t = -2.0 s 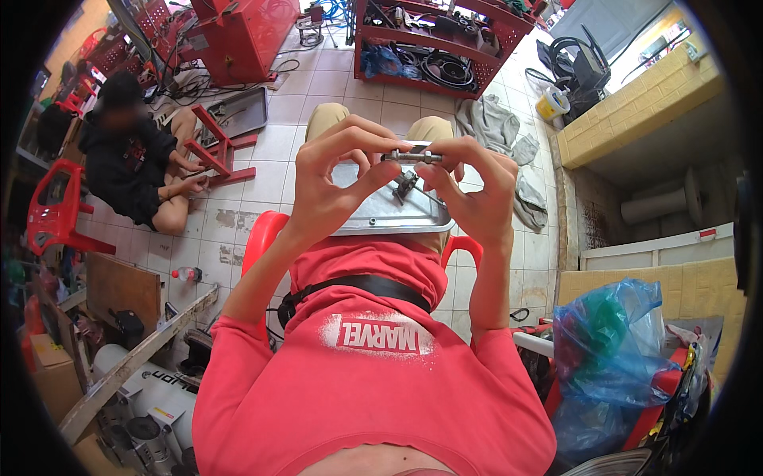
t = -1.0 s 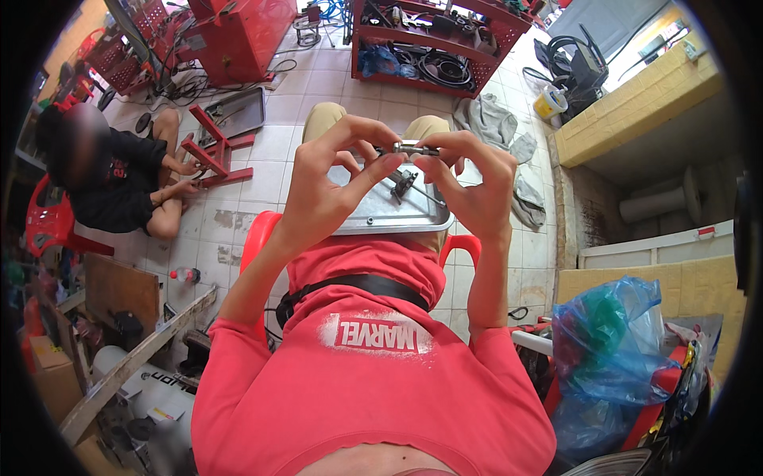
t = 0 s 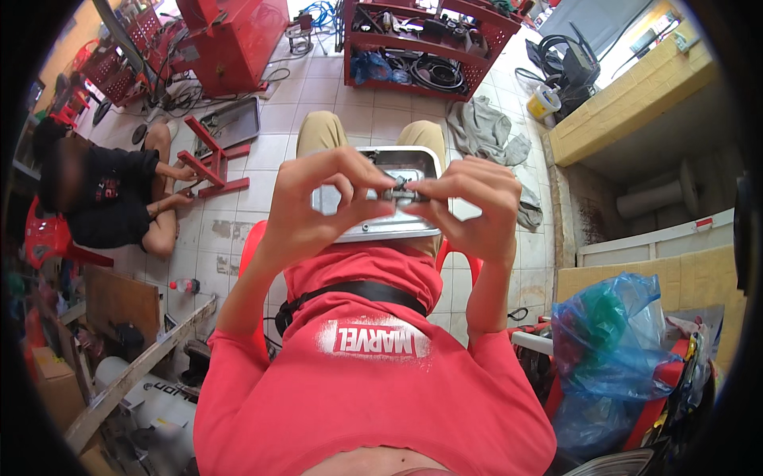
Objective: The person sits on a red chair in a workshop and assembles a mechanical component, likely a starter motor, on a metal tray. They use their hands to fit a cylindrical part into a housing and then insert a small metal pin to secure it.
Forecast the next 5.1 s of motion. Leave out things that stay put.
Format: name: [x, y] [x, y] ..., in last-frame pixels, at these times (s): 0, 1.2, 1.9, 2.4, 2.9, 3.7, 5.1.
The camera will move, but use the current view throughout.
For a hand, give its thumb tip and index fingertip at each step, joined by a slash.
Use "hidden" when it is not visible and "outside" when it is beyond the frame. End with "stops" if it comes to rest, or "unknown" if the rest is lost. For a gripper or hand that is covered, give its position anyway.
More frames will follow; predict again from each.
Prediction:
small cylindrical metal part: [399, 195] [406, 217] [402, 217] [399, 226] stops
left hand: [384, 213]/[379, 187] [390, 221]/[386, 210] [395, 224]/[383, 208] [393, 238]/[379, 221] [392, 238]/[378, 221] [387, 239]/[371, 223] [387, 239]/[371, 222]
right hand: [405, 201]/[414, 189] [415, 223]/[421, 213] [412, 226]/[414, 213] [402, 245]/[410, 225] [403, 244]/[407, 224] [408, 235]/[408, 221] [411, 232]/[407, 220]

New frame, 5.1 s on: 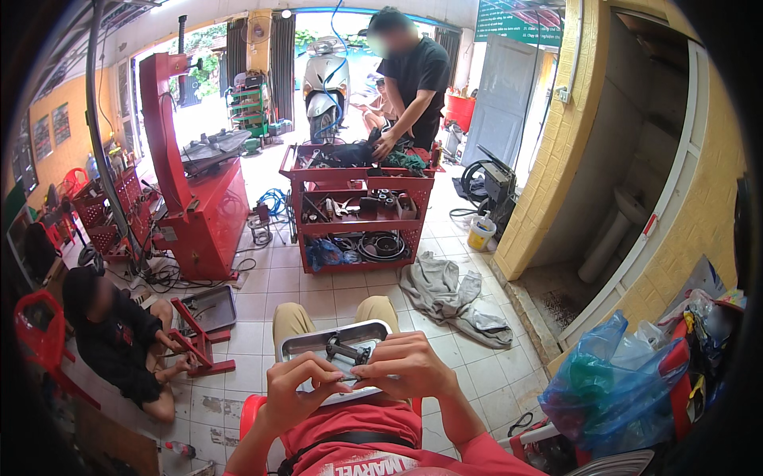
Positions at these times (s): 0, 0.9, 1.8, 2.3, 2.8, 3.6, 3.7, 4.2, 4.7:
small cylindrical metal part: [349, 378] [349, 378] [348, 378] [348, 377] [351, 374] [347, 372] [346, 367] [342, 359] [339, 348]
left hand: [348, 389]/[333, 379] [347, 387]/[333, 382] [347, 388]/[333, 382] [347, 388]/[332, 381] [349, 385]/[333, 375] [346, 381]/[338, 369] [344, 379]/[334, 367] [341, 367]/[331, 358] [337, 358]/[327, 347]
right hand: [361, 381]/[354, 373] [362, 382]/[352, 372] [361, 382]/[352, 371] [356, 385]/[351, 373] [365, 373]/[356, 366] [361, 375]/[353, 365] [355, 376]/[349, 359] [352, 372]/[348, 353] [346, 361]/[343, 338]

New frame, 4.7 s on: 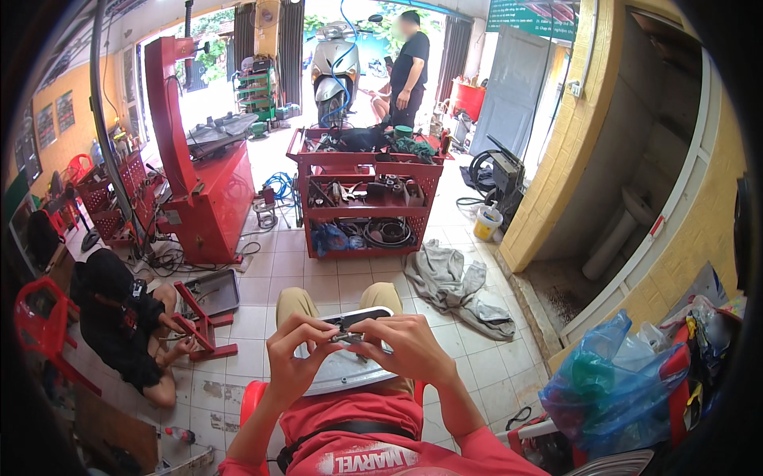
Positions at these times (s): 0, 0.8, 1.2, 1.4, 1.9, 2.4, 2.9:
right hand: [351, 350]/[349, 326] [363, 330]/[353, 321] stops

